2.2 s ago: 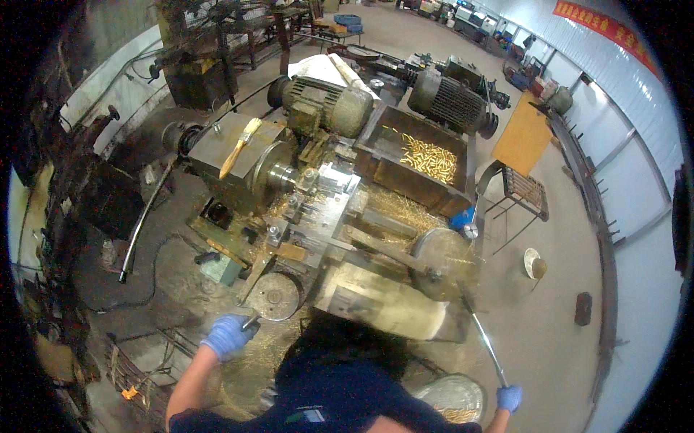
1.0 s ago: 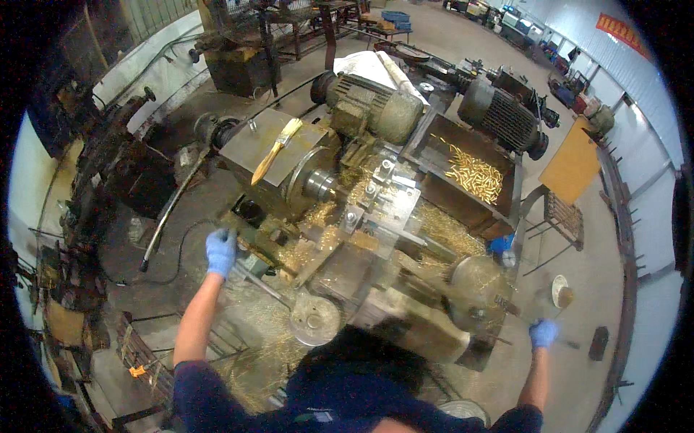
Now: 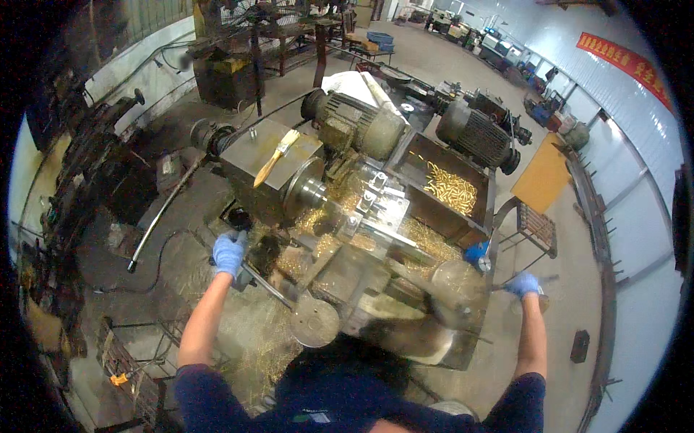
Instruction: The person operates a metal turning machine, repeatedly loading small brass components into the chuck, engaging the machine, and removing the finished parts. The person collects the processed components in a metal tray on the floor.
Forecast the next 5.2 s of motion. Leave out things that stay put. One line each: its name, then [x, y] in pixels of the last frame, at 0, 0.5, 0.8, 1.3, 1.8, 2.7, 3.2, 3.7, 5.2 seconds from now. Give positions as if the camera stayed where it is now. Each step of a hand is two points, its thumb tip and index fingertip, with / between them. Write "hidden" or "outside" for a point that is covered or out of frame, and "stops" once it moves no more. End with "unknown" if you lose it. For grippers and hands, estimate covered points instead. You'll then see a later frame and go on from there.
long steel feed lever on large disc: [510, 287] hidden hidden hidden hidden hidden hidden hidden [510, 257]
long bent chuck lever: [162, 210] [162, 210] [162, 210] [162, 210] [162, 210] [190, 223] [184, 236] stops
small brass component: [330, 200] [330, 200] [330, 200] [330, 200] [330, 200] [339, 253] [346, 291] [377, 324] hidden
left hand: [241, 232]/[236, 237] [250, 236]/[247, 239] [226, 246]/[220, 244] [236, 267]/[228, 263] [196, 246]/[193, 241] [176, 281]/[169, 285] [312, 281]/[312, 274] [371, 333]/[378, 318] [267, 186]/[261, 168]
right hand: [506, 283]/[515, 279] [403, 237]/[399, 225] [448, 249]/[452, 234] [469, 286]/[477, 279] [413, 242]/[423, 232] [324, 218]/[340, 213] [345, 316]/[355, 305] [376, 357]/[384, 340] [399, 340]/[410, 326]

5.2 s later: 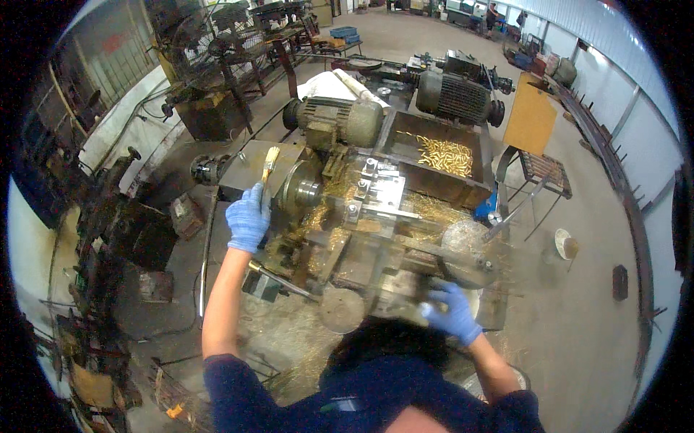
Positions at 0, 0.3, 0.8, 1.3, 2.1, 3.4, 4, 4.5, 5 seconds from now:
wooden-handled paintbrush: [267, 173] [276, 179] [344, 196] [336, 170] [334, 167] [274, 171] stops
left hand: [268, 197]/[259, 182] [274, 204]/[268, 189] [332, 205]/[329, 201] [328, 179]/[326, 174] [337, 175]/[331, 176] [290, 240]/[286, 238] [288, 240]/[281, 239] [287, 242]/[282, 239] [430, 298]/[429, 294]
right hand: [423, 310]/[431, 295] [435, 310]/[443, 297] [443, 314]/[451, 304] [447, 315]/[454, 305] [454, 318]/[460, 310] [511, 377]/[512, 382] [463, 406]/[474, 396] [467, 390]/[478, 391] [426, 330]/[437, 310]

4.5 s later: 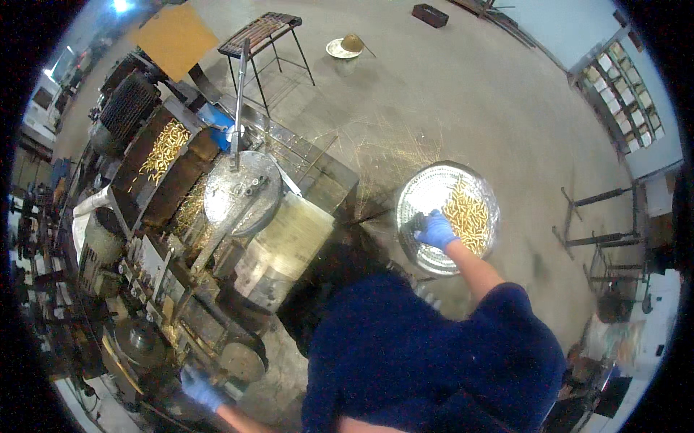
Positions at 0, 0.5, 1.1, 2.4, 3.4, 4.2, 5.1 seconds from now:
short steel feed lever on round hub: [220, 384] [220, 384] [220, 384] [220, 384] [220, 384] [220, 384] [223, 399]
long steel feed lever on large disc: [240, 103] [240, 103] [240, 103] hidden hidden [303, 150] [286, 106]
long bent chuck lever: outside outside outside [192, 425] [180, 423] outside outside
small brass component: hidden [255, 281] [248, 291] hidden hidden [141, 330] [141, 330]
left hand: [186, 364]/[186, 364] [244, 294]/[245, 285] [238, 300]/[245, 297] [237, 428]/[241, 432] outside [238, 386]/[236, 389] [204, 390]/[207, 393]
right hand: [414, 236]/[424, 221] [274, 318]/[258, 295] [264, 315]/[254, 304] [161, 332]/[155, 318] [157, 317]/[151, 304] [257, 196]/[262, 183] [274, 113]/[271, 106]

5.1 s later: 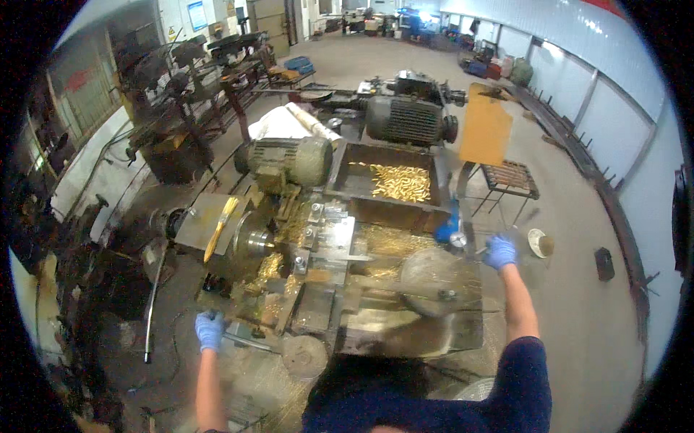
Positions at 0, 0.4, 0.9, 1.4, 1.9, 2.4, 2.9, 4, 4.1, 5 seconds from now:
short steel feed lever on round hub: [241, 340] [240, 328] [233, 327] [236, 326] [238, 330] [240, 371] stops
long steel feed lever on large disc: [485, 251] [524, 310] [518, 330] [513, 334] [525, 286] [522, 305] [521, 316] [521, 318] [521, 318] [520, 324]
left hand: [221, 309]/[217, 311] [218, 289]/[216, 292] [213, 285]/[211, 288] [214, 287]/[211, 289] [215, 297]/[213, 301] [210, 361]/[211, 366] [206, 359]/[209, 364] [227, 342]/[223, 342] stops
right hand: [487, 254]/[489, 248] [510, 309]/[519, 305] [534, 356]/[543, 358] [527, 360]/[535, 361] [524, 285]/[532, 278] [548, 311]/[553, 310] [548, 335]/[554, 334] [546, 343]/[555, 341] [545, 345]/[554, 342] [544, 354]/[551, 353]

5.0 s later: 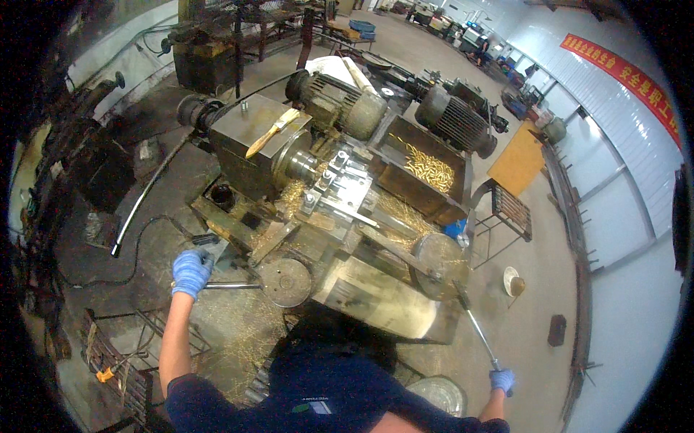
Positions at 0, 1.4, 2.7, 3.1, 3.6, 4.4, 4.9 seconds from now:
short steel feed lever on round hub: [224, 286] [222, 286] [210, 314] [216, 337] [228, 323] [255, 306] [255, 305]
long steel feed lever on large disc: [481, 338] [478, 346] [487, 273] [485, 301] [482, 328] [484, 335] [482, 339]
left hand: [211, 257]/[206, 257] [209, 255]/[204, 255] [190, 304]/[188, 315] [198, 335]/[202, 346] [221, 318]/[214, 323] [264, 312]/[250, 312] [264, 314]/[251, 310]
right hand: [494, 373]/[500, 376] [484, 385]/[491, 390] [498, 274]/[505, 268] [499, 304]/[503, 305] [487, 335]/[491, 335] [501, 371]/[507, 371] [499, 377]/[505, 378]

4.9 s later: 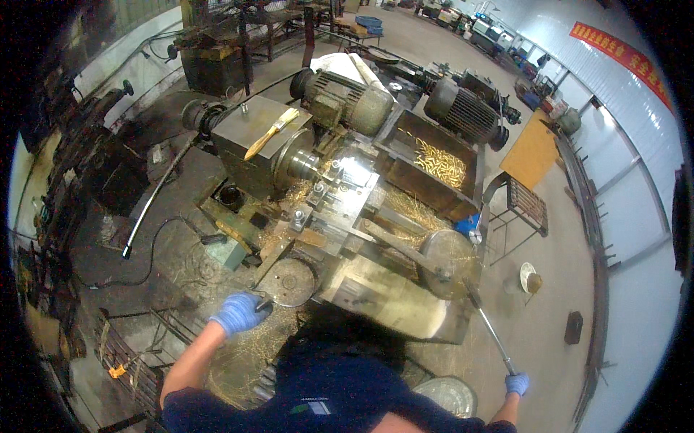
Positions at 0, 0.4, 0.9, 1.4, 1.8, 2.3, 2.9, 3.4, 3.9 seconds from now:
short steel feed lever on round hub: [262, 304] [263, 305] [257, 304] [246, 308] [242, 334] [238, 255] [235, 246] [250, 249] [250, 249]
long steel feed lever on large disc: [494, 338] [493, 343] [484, 345] [478, 341] [502, 274] [496, 320] [498, 320] [516, 267] [516, 267]
left hand: [270, 313]/[258, 309] [270, 310]/[262, 307] [266, 311]/[255, 310] [245, 314]/[241, 312] [213, 331]/[218, 339] [216, 202]/[216, 211] [224, 197]/[221, 207] [215, 232]/[208, 224] [221, 251]/[214, 251]
right hand: [510, 378]/[516, 379] [505, 385]/[510, 387] [500, 388]/[504, 391] [479, 346]/[494, 339] [512, 277]/[519, 270] [503, 324]/[506, 325] [495, 316]/[502, 319] [476, 314]/[490, 304] [457, 311]/[465, 308]

